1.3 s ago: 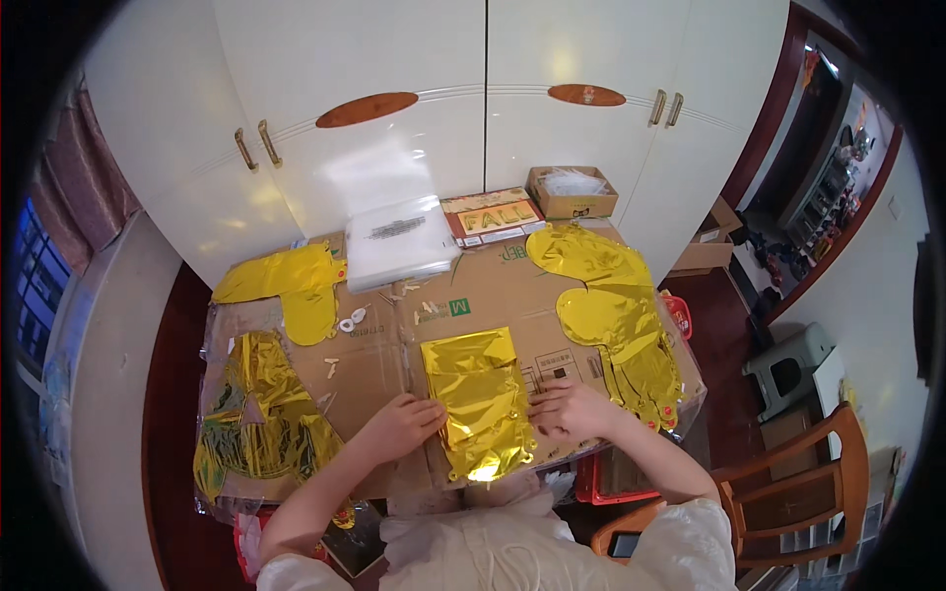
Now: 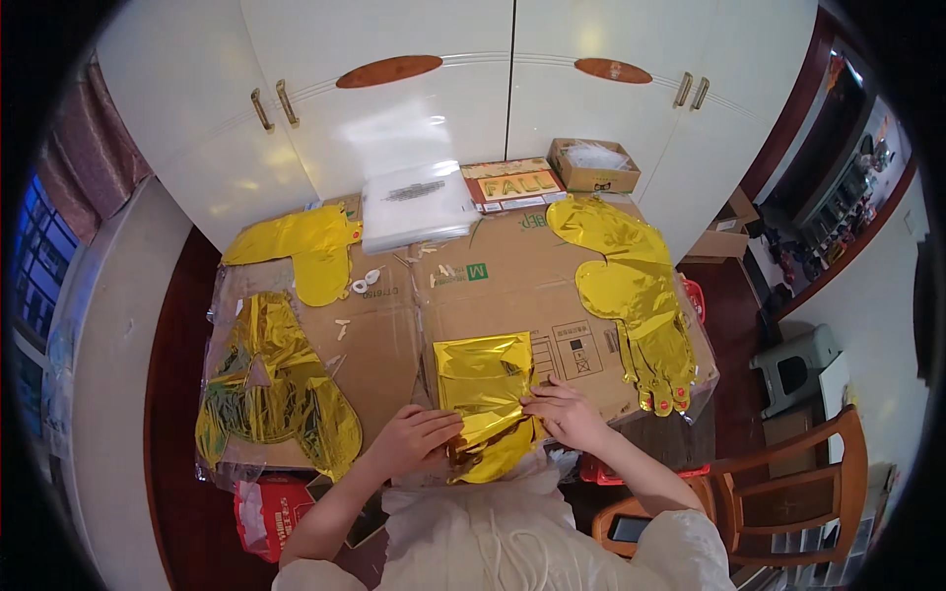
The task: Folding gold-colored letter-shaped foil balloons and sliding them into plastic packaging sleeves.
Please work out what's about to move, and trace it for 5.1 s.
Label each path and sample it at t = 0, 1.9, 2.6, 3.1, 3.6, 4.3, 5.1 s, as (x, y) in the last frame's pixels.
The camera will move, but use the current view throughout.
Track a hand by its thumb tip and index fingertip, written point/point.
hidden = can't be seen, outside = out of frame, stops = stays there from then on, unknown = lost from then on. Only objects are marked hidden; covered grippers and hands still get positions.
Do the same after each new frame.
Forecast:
folded gold foil balloons: (486, 402) (490, 379) (490, 380) (490, 380) (481, 380) stops
left hand: (443, 447)/(460, 425) (460, 383)/(445, 393) (461, 383)/(445, 400) (459, 384)/(442, 390) (458, 386)/(446, 392) (453, 389)/(441, 396) (445, 416)/(450, 422)
right hand: (541, 419)/(527, 409) (536, 388)/(546, 369) (528, 392)/(544, 361) (532, 388)/(541, 368) (484, 399)/(485, 364) (474, 414)/(478, 372) unknown

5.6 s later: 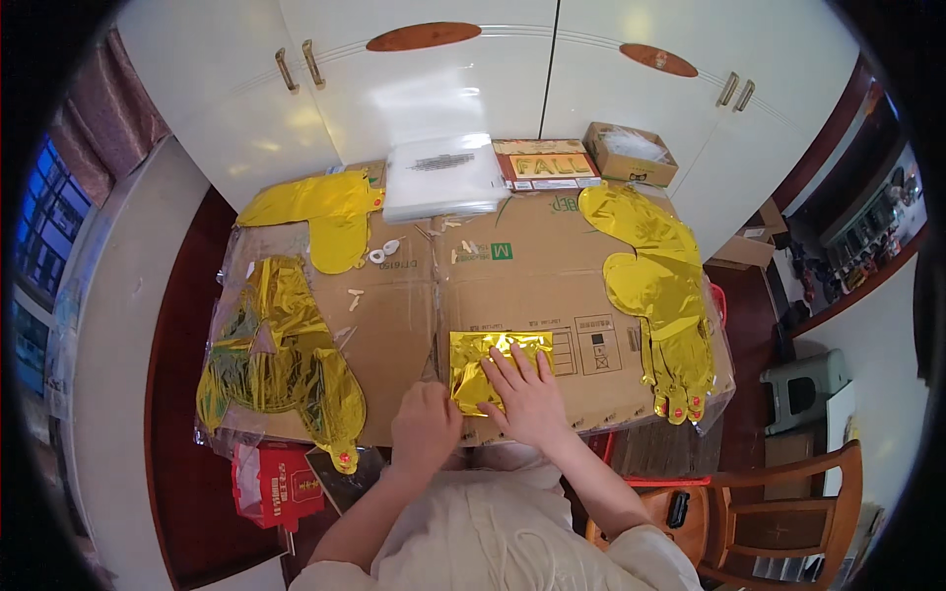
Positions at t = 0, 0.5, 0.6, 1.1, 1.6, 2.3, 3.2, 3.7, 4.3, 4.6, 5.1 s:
left hand: (463, 409)/(449, 391) (522, 416)/(510, 366) (524, 416)/(513, 367) unknown
right hand: (484, 404)/(489, 358) (544, 365)/(531, 339) (550, 359)/(535, 335) (551, 360)/(538, 336) (554, 360)/(541, 333) (518, 399)/(512, 366) (519, 401)/(513, 366) unknown

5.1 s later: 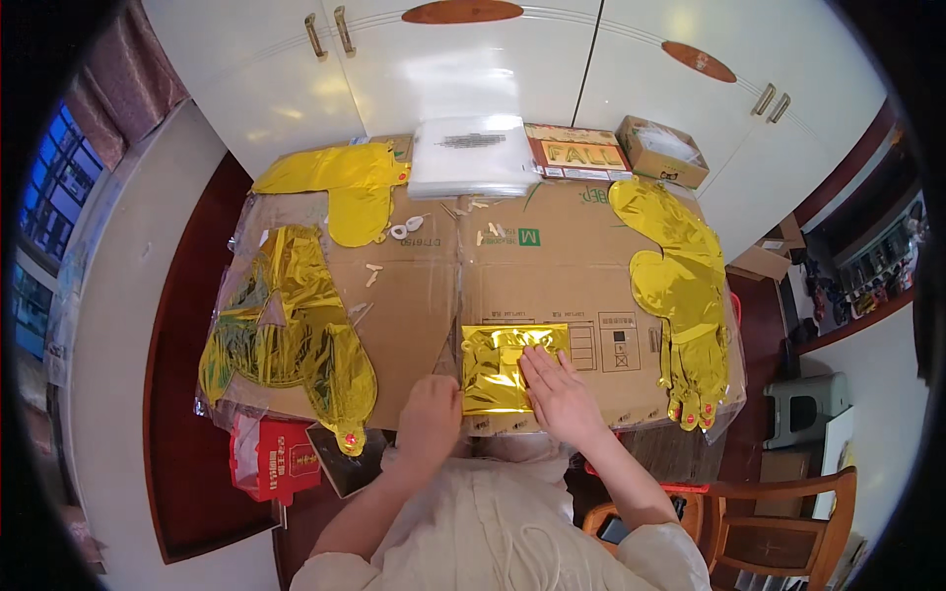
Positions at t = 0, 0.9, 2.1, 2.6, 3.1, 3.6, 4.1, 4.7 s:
left hand: (474, 402)/(458, 389) (539, 447)/(520, 377) (534, 446)/(532, 384) (535, 447)/(531, 390) (535, 446)/(530, 393) (537, 445)/(529, 389) (470, 398)/(461, 399) (469, 389)/(461, 392)
right hand: (532, 392)/(528, 358) (534, 392)/(528, 358) (559, 425)/(560, 402) (519, 405)/(536, 351) (501, 373)/(484, 340) (509, 375)/(496, 336) stops

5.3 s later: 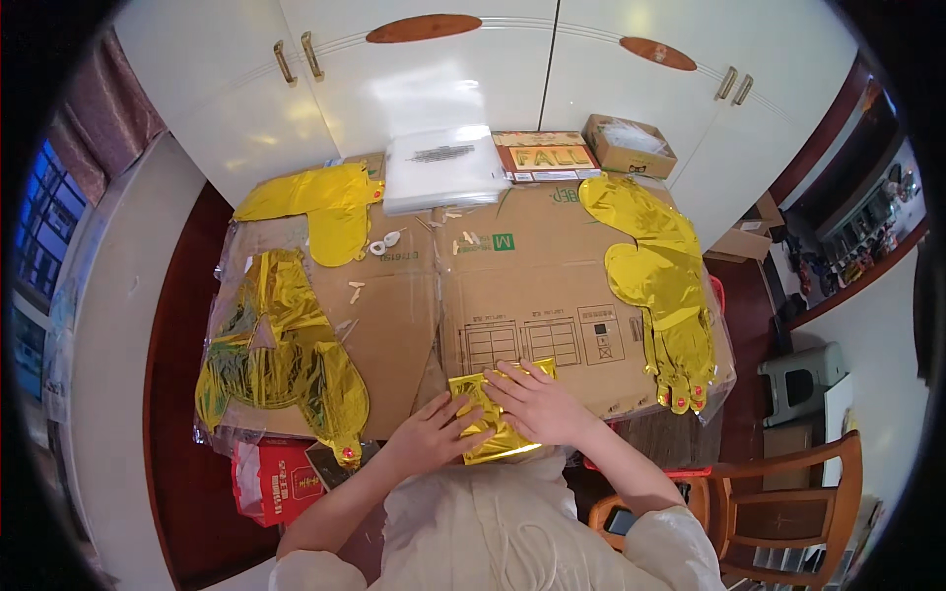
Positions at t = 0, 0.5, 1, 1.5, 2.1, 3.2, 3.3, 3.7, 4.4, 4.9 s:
folded gold foil balloons: (500, 414) (516, 356) (512, 337) (511, 337) (510, 339) stops
left hand: (465, 448)/(487, 427) (465, 349)/(474, 346) (468, 318)/(467, 318) (531, 385)/(528, 337) (525, 384)/(500, 325) (450, 327)/(439, 308) (441, 323)/(441, 320) (446, 333)/(451, 333) (455, 307)/(453, 306) (456, 320)/(454, 329)
right hand: (505, 419)/(487, 386) (555, 367)/(553, 344) (547, 323)/(546, 310) (550, 324)/(561, 302) (519, 341)/(521, 303) (515, 346)/(528, 299) unknown

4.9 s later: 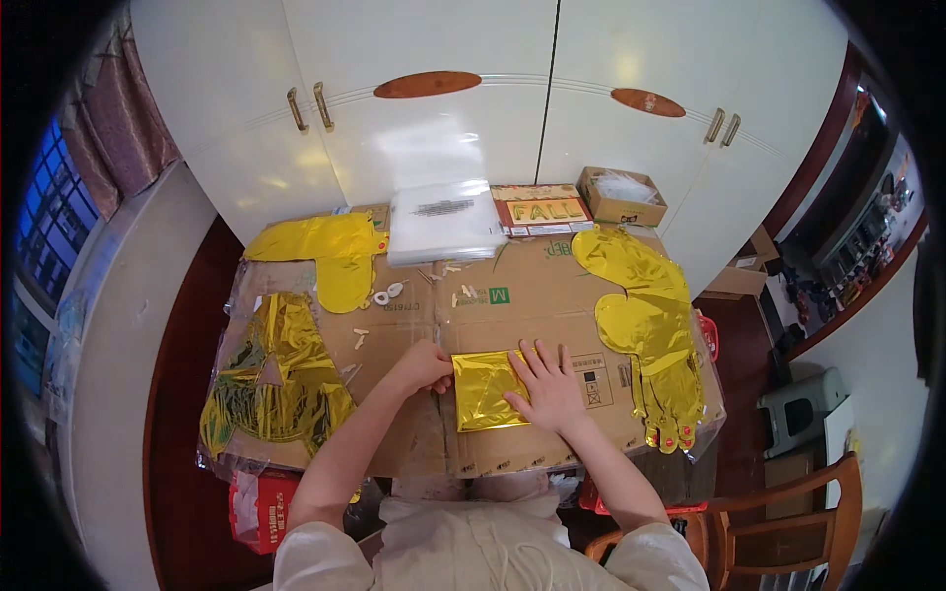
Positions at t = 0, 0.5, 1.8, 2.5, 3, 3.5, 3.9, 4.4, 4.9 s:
printed FALL backing card: (541, 208) (541, 208) (541, 208) (541, 208) (541, 208) (541, 208) (541, 208) (538, 210) (543, 167)
left hand: (454, 367)/(453, 375) (453, 365)/(458, 345) (509, 399)/(486, 348) (492, 424)/(472, 350) (479, 433)/(459, 351) (478, 433)/(459, 353) (480, 434)/(453, 360) (472, 417)/(457, 360) (458, 378)/(441, 328)
right hand: (508, 394)/(515, 352) (508, 395)/(514, 353) (508, 396)/(515, 354) (515, 407)/(538, 350) (525, 420)/(540, 353) (552, 362)/(558, 314) (544, 245)/(541, 218) (549, 242)/(548, 241) (582, 200)/(584, 199)

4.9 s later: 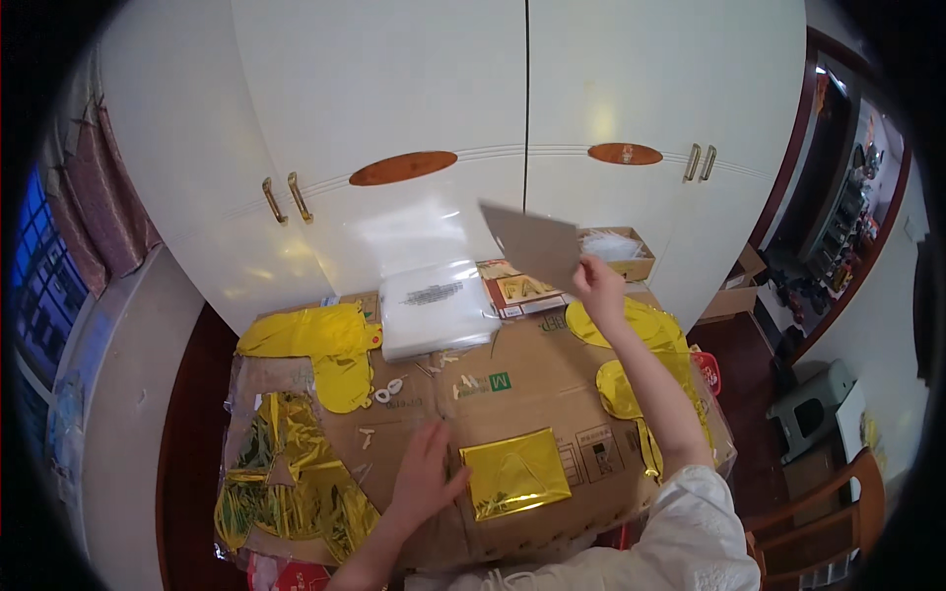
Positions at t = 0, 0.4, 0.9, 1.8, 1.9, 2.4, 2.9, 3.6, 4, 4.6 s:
folded gold foil balloons: (516, 473) (516, 473) (510, 471) (509, 463) (508, 462) (509, 455) (512, 455) (511, 449) stops
printed FALL backing card: (532, 247) (456, 369) (490, 411) (505, 436) (506, 440) (509, 448) stops
small white ribbon coil: (381, 394) (381, 394) (381, 394) (381, 394) (381, 394) (381, 394) (418, 436) (488, 503) (509, 502) (501, 476)
left hand: (471, 469)/(449, 423) (425, 393)/(419, 377) (457, 416)/(456, 404) (451, 434)/(444, 435) (454, 441)/(447, 441) (458, 451)/(448, 441) (386, 395)/(383, 398) (482, 508)/(483, 501) (500, 513)/(505, 505) (503, 489)/(501, 472)
right hand: (574, 273)/(576, 272) (530, 429)/(530, 416) (511, 498)/(508, 460) (508, 493)/(508, 451) (508, 491)/(507, 449) (508, 483)/(508, 441) (528, 494)/(517, 468) (533, 485)/(519, 471) (529, 477)/(527, 468) (530, 468)/(530, 456)

